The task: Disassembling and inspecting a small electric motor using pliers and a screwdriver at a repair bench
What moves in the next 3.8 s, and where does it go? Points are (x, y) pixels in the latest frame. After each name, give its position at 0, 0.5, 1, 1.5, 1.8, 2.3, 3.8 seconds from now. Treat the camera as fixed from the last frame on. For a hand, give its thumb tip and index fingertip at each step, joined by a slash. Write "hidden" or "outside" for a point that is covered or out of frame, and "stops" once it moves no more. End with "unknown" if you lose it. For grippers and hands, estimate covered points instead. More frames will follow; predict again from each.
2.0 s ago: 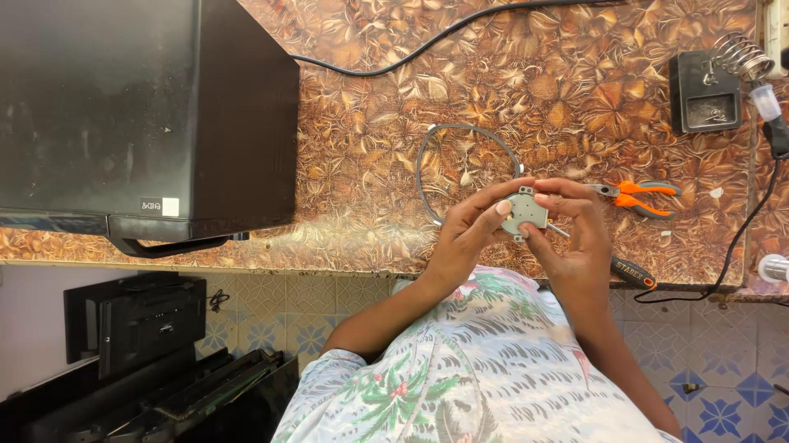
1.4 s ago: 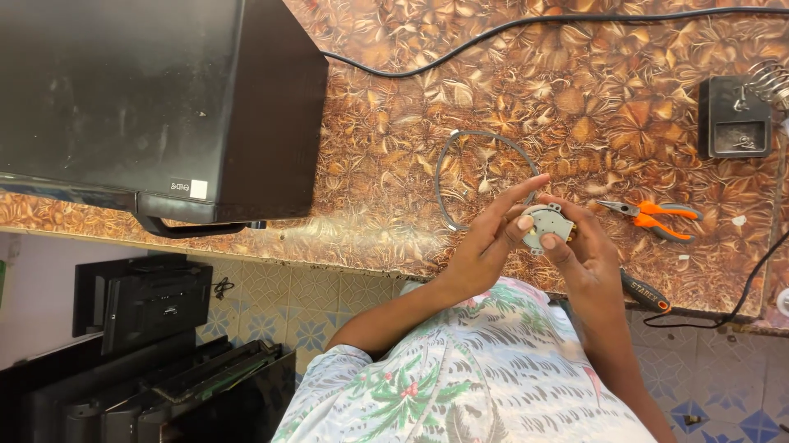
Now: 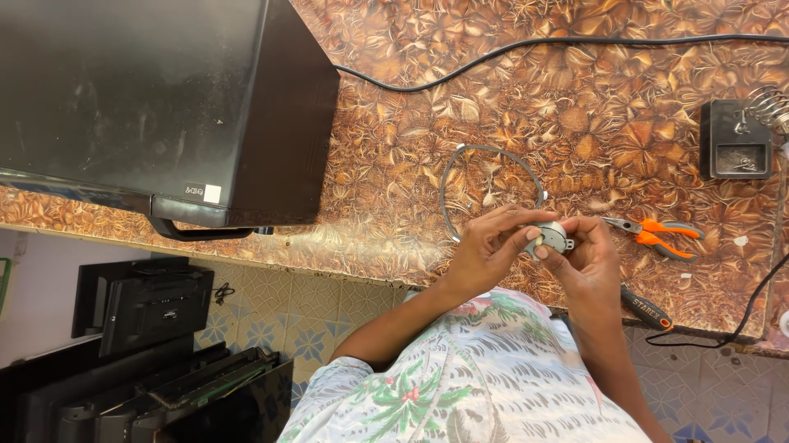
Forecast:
small round gray metal motor: (549, 240) (542, 235) (545, 239) (546, 240) (548, 237) (555, 234) (513, 218)
left hand: (536, 228)/(553, 210) (532, 224)/(543, 195) (537, 228)/(547, 199) (539, 230)/(545, 198) (536, 227)/(541, 198) (545, 231)/(553, 206) (513, 223)/(528, 183)
right hand: (539, 249)/(560, 231) (555, 235)/(557, 221) (552, 239)/(558, 227) (551, 241)/(556, 231) (556, 237)/(561, 228) (567, 233)/(569, 225) (535, 239)/(557, 219)

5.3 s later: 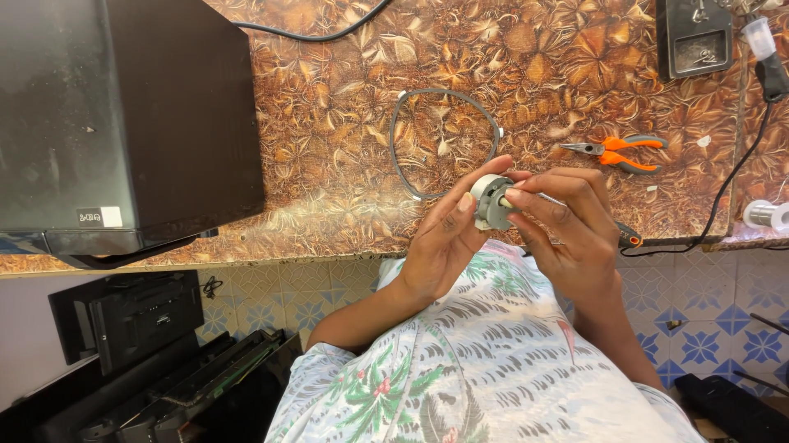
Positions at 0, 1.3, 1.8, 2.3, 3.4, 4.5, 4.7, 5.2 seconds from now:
small round gray metal motor: (494, 202) (492, 205) (492, 208) (486, 204) (479, 196) (491, 203) stops
left hand: (470, 198)/(505, 159) (482, 223)/(500, 167) (485, 227)/(500, 169) (471, 204)/(500, 156) (447, 186)/(490, 151) (457, 188)/(490, 153) stops
right hand: (508, 213)/(509, 192) (508, 203)/(520, 189) (509, 202)/(522, 189) (498, 187)/(508, 177) (482, 234)/(484, 169) (500, 230)/(491, 187) (502, 233)/(493, 185) (501, 224)/(492, 178)

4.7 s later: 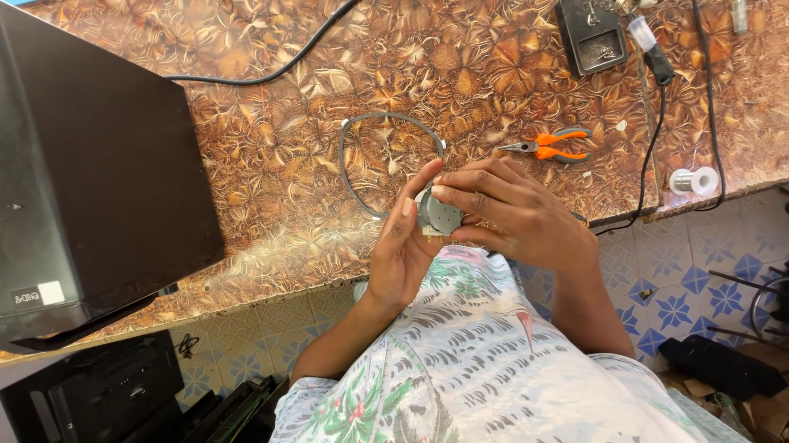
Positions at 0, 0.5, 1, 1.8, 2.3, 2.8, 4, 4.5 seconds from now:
left hand: (406, 202)/(434, 163) (404, 202)/(429, 163) (408, 203)/(429, 161) (428, 203)/(437, 156) (429, 214)/(441, 166) (440, 214)/(448, 169) (451, 245)/(434, 164) (448, 240)/(439, 164)
right hand: (450, 238)/(433, 195) (448, 230)/(431, 189) (452, 221)/(443, 173) (454, 222)/(449, 174) (456, 221)/(451, 183) (451, 195)/(458, 194) (463, 207)/(471, 210) (465, 200)/(470, 202)

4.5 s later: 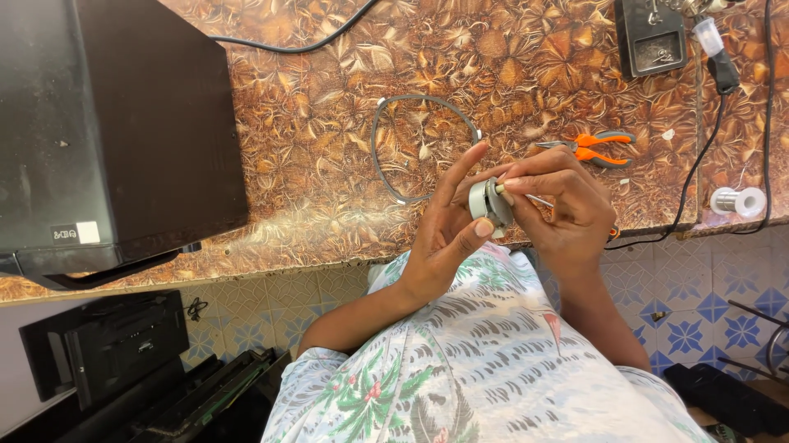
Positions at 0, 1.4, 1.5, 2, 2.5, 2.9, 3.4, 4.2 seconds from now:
small round gray metal motor: (491, 204) (502, 218) (503, 219) (513, 233) stops
left hand: (486, 225)/(483, 148) (480, 225)/(483, 170) (482, 230)/(478, 188) (505, 248)/(486, 210) (495, 258)/(478, 214) (496, 277)/(479, 232) stops
right hand: (506, 187)/(512, 189) (506, 199)/(507, 201) (509, 200)/(510, 202) (514, 221)/(508, 205) (540, 252)/(527, 228) (534, 253)/(540, 235) stops

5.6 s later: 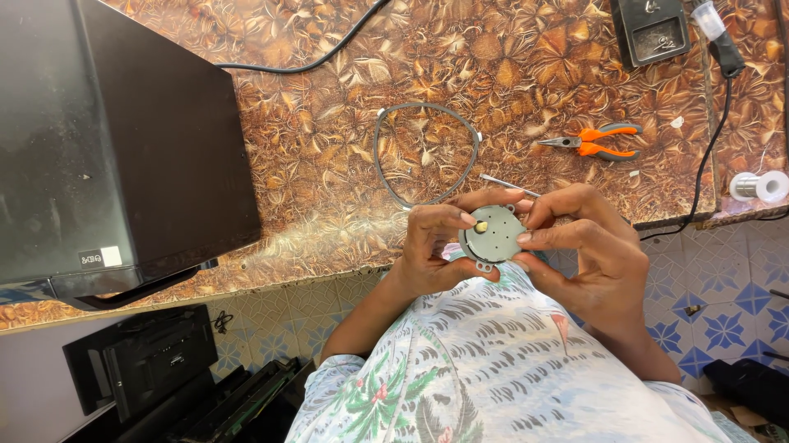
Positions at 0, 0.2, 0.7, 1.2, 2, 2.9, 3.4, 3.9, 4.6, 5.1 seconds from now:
left hand: (489, 278)/(467, 227) (488, 277)/(469, 224) (491, 279)/(473, 227) (492, 281)/(476, 230) (483, 285)/(475, 232) (492, 285)/(478, 232) (492, 285)/(481, 232) (489, 281)/(483, 232) (474, 278)/(466, 225) (478, 277)/(466, 213)
right hand: (515, 256)/(526, 241) (517, 254)/(527, 243) (516, 257)/(527, 246) (522, 263)/(526, 252) (517, 273)/(528, 251) (514, 270)/(527, 251) (516, 267)/(526, 252) (519, 269)/(524, 256) (502, 273)/(506, 250) (503, 237)/(508, 247)

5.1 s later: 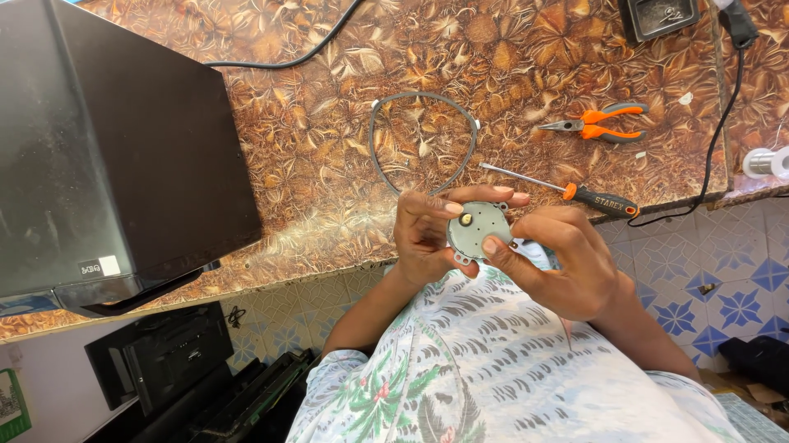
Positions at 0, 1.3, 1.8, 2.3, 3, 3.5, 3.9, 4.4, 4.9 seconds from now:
small round gray metal motor: (478, 230) (473, 219) (483, 225) (481, 220) (486, 220) (486, 220) (473, 213) stops
left hand: (471, 277)/(456, 212) (476, 229)/(475, 186) (468, 253)/(493, 175) (476, 231)/(480, 197) (468, 229)/(480, 202) (495, 268)/(492, 189) (486, 250)/(468, 178) (472, 247)/(447, 175) (480, 250)/(464, 184)
right hand: (497, 233)/(502, 244) (485, 226)/(479, 233) (497, 236)/(487, 232) (504, 231)/(479, 215) (488, 229)/(473, 206) (493, 221)/(479, 191) (490, 218)/(489, 176) (480, 228)/(487, 179) (479, 226)/(487, 186)

